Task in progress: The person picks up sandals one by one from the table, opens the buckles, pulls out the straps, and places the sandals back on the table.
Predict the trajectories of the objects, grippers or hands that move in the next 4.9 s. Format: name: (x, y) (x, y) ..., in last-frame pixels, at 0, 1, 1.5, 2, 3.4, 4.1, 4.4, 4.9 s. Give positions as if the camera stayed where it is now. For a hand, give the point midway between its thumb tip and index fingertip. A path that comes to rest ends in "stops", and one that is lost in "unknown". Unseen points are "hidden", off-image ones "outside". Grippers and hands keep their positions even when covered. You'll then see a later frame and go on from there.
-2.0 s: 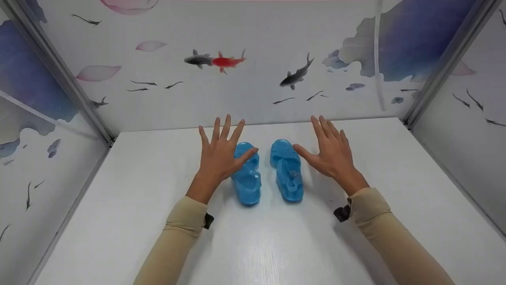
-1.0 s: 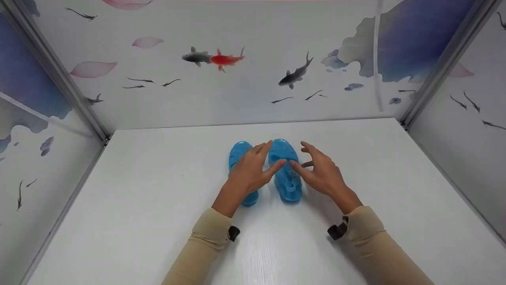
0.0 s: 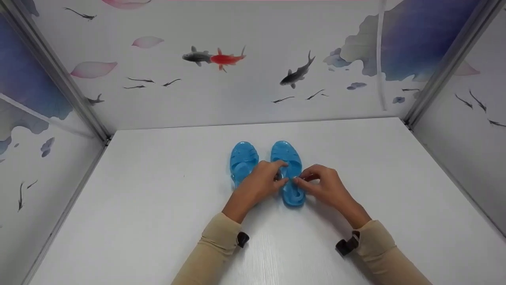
blue plastic sandal: (289, 174) (298, 191) (299, 192) (298, 199) stops
left hand: (292, 173) (304, 191) (312, 198) (314, 209) (313, 214) stops
right hand: (300, 180) (312, 200) (314, 202) (317, 209) (318, 217) stops

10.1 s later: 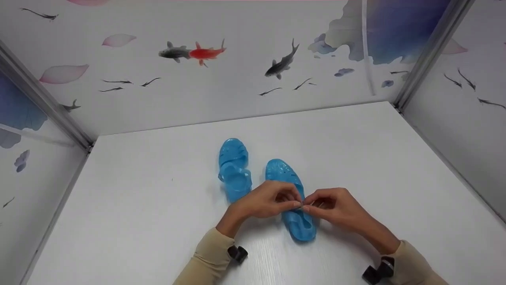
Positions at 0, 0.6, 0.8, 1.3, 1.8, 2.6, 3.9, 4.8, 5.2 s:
left hand: (304, 204) (302, 202) (300, 202) (303, 195) (302, 198) (301, 199) (298, 197) (294, 190) (292, 194)

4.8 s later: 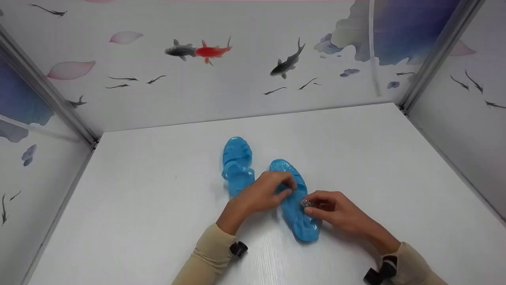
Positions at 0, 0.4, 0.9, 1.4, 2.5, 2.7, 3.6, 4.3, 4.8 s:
blue plastic sandal: (294, 200) (295, 200) (295, 200) (291, 182) (282, 161) stops
left hand: (297, 190) (295, 194) (295, 216) (294, 194) (281, 163) (259, 151) (233, 167) (234, 172) (238, 174)
right hand: (307, 207) (307, 205) (308, 204) (308, 188) (292, 159) (276, 157) (232, 172) (240, 173) (240, 176)

